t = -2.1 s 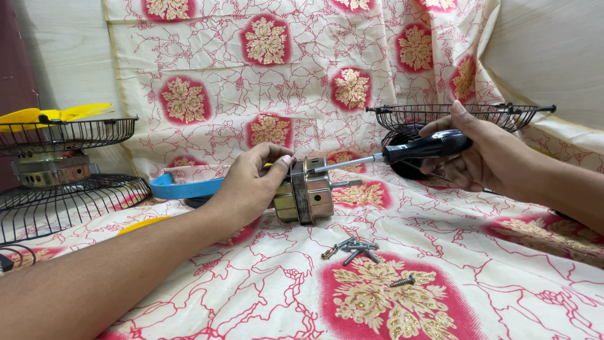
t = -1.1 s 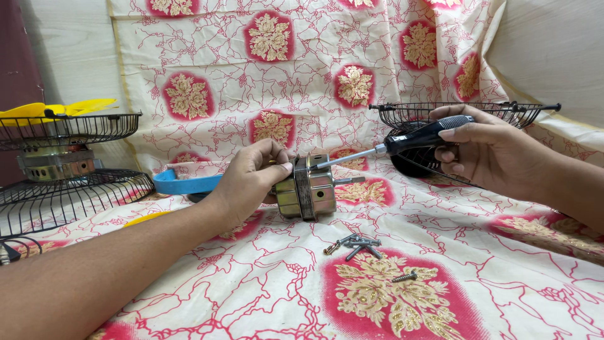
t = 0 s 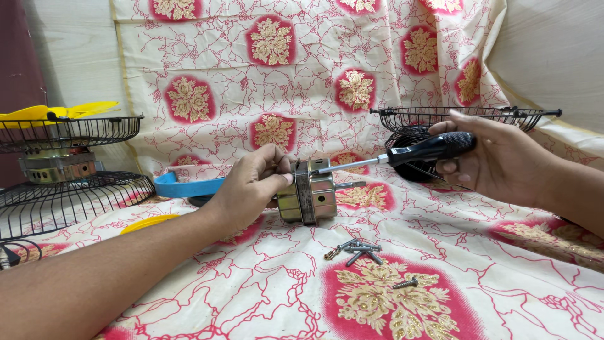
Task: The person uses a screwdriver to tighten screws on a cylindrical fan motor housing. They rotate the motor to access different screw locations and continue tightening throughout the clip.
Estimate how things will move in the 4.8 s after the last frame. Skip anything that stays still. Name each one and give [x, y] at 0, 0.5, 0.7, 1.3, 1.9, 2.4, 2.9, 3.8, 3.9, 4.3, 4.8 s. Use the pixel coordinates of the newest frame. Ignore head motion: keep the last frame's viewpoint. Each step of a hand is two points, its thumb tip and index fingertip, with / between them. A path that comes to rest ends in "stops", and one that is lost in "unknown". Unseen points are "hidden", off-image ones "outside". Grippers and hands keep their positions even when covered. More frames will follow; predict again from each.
left hand: [287, 178]/[284, 177] [288, 168]/[285, 171] [291, 165]/[284, 169] [290, 165]/[284, 172] [294, 161]/[284, 169] [288, 176]/[283, 176] [289, 166]/[285, 170] [289, 166]/[285, 168] [289, 166]/[284, 168] [289, 166]/[284, 168] [286, 170]/[284, 173]
right hand: [459, 120]/[436, 134] [459, 127]/[440, 133] [446, 129]/[435, 138] [449, 124]/[431, 131] [451, 134]/[438, 127] [448, 136]/[433, 136] [449, 135]/[433, 130] [461, 113]/[432, 130] [453, 120]/[430, 138] [445, 134]/[433, 131] [450, 129]/[448, 130]

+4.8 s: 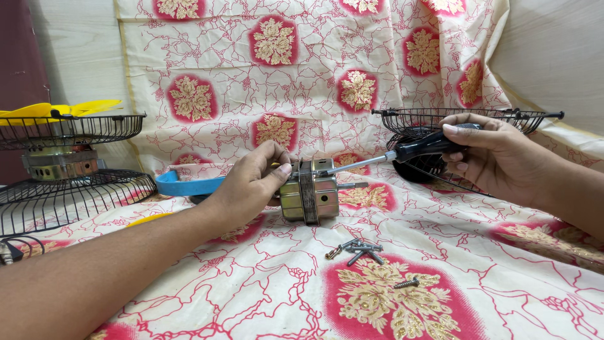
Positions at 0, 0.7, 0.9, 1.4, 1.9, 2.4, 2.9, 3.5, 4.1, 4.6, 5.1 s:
black-handled screwdriver: [406, 152] [421, 138] [426, 139] [508, 174] [424, 195] [438, 194] [440, 201] stops
silver motor bolt: [321, 174] [327, 174] [327, 174] [327, 174] [326, 175] [336, 161] [342, 180] [344, 186] [345, 180] stops
left hand: [288, 168]/[286, 170] [300, 167]/[291, 166] [301, 168]/[292, 164] [296, 181]/[293, 173] [298, 175]/[297, 175] [324, 163]/[322, 164] [326, 181]/[332, 172] [334, 191]/[336, 180] [338, 187]/[336, 177] [337, 186]/[336, 173] [336, 179]/[338, 165]
right hand: [453, 128]/[450, 129] [471, 108]/[471, 115] [473, 105]/[476, 118] [409, 155]/[404, 150] [337, 182]/[348, 181] [349, 171]/[359, 170] [354, 188]/[356, 181] [356, 194]/[358, 190] [357, 190]/[362, 185] stops

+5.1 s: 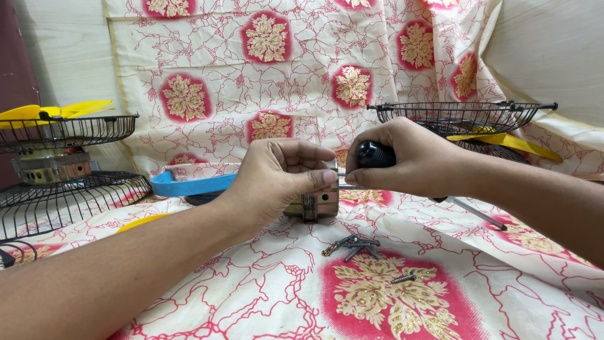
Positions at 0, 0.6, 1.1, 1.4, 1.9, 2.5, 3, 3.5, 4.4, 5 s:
silver motor bolt: [341, 175] [341, 175] [341, 176] [340, 175] [343, 171] [345, 168] [347, 168] [349, 168] [346, 172] [352, 213]
left hand: [332, 177]/[333, 162] [332, 179]/[336, 172] [332, 184]/[334, 166] [334, 184]/[331, 167] [333, 174]/[334, 153] [323, 150]/[334, 158] [324, 157]/[338, 173] [325, 144]/[342, 179] [322, 151]/[314, 212] [299, 131]/[307, 159]
right hand: [352, 185]/[357, 179] [353, 183]/[356, 177] [355, 185]/[356, 179] [355, 185]/[357, 179] [355, 181]/[356, 176] [358, 178]/[363, 173] [357, 175]/[365, 171] [357, 174]/[365, 172] [360, 176]/[366, 174] [363, 215]/[362, 208]

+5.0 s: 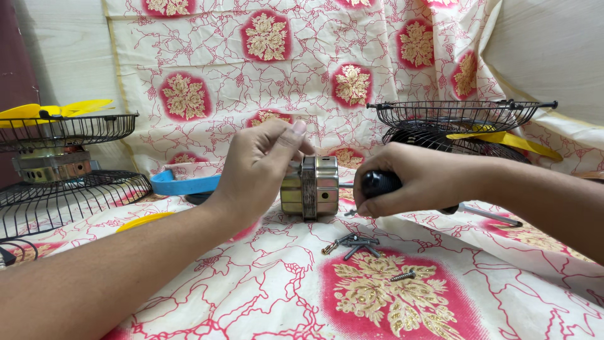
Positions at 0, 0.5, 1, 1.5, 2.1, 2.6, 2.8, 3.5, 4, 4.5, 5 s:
black-handled screwdriver: [447, 205] [457, 203] [469, 214] [474, 212] [474, 215] [459, 157] [424, 145] [403, 154] [401, 161] [404, 165] [397, 161]
cylindrical metal fan motor: [310, 189] [308, 189] [311, 189] [313, 173] [313, 187] [312, 188] [312, 188] [309, 189] [306, 189] stops
silver motor bolt: [352, 212] [357, 237] [357, 237] [357, 237] [357, 237] [357, 237] [357, 237] hidden hidden hidden hidden
left hand: [298, 130]/[306, 158] [283, 158]/[284, 187] [287, 163]/[290, 187] [297, 175]/[306, 163] [296, 212]/[297, 156] [304, 185]/[298, 169] [303, 179]/[304, 168] [296, 176]/[299, 167] [293, 175]/[299, 165] [293, 174]/[304, 171] [289, 171]/[297, 168]
right hand: [362, 214]/[361, 207] [363, 204]/[365, 197] [365, 204]/[340, 187] [377, 194]/[339, 177] [377, 200]/[344, 189] [431, 95]/[430, 105] [443, 86]/[446, 101] [460, 116]/[444, 135] [437, 134]/[434, 176] [440, 138]/[440, 183] [437, 169]/[424, 154]

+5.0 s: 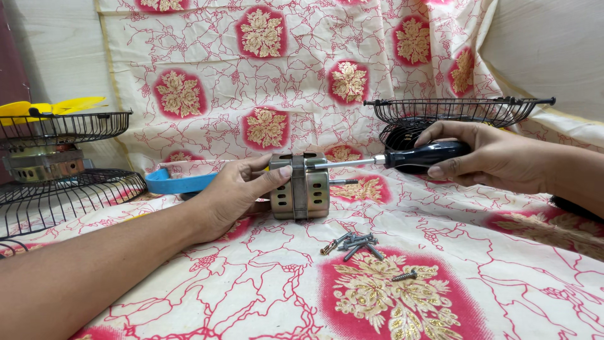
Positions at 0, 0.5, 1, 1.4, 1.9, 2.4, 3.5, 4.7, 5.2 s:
black-handled screwdriver: [395, 160] [396, 156] [393, 149] [393, 152] [394, 153] [394, 151] [392, 154] [394, 151] [395, 146]
left hand: [286, 170]/[294, 167] [282, 169]/[295, 172] [280, 164]/[291, 176] [272, 157]/[287, 178] [280, 163]/[289, 171] [281, 159]/[285, 162] stops
right hand: [435, 168]/[422, 153] [440, 162]/[426, 141] [443, 143]/[428, 124] [443, 133]/[429, 129] [441, 128]/[428, 131] [443, 126]/[428, 129] [448, 135]/[422, 140] [448, 131]/[435, 134] [446, 137]/[428, 120]

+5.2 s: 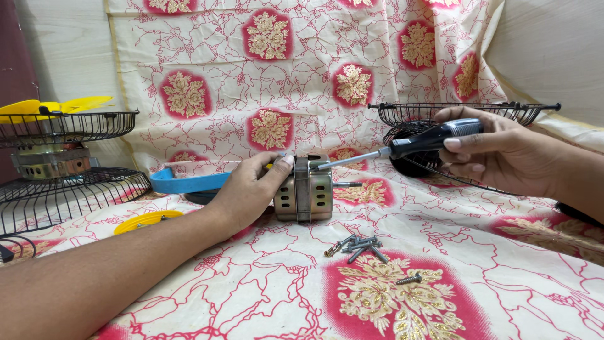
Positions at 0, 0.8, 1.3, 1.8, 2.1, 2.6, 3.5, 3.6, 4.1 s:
black-handled screwdriver: [401, 148] [397, 156] [399, 155] [401, 152] [400, 158] [399, 162] [398, 163] [400, 160] [401, 151]
right hand: [452, 140]/[434, 122] [443, 125]/[424, 131] [449, 125]/[424, 132] [454, 130]/[435, 130] [454, 130]/[433, 138] [450, 129]/[421, 144] [445, 130]/[418, 148] [444, 130]/[421, 138] [454, 135]/[431, 129]

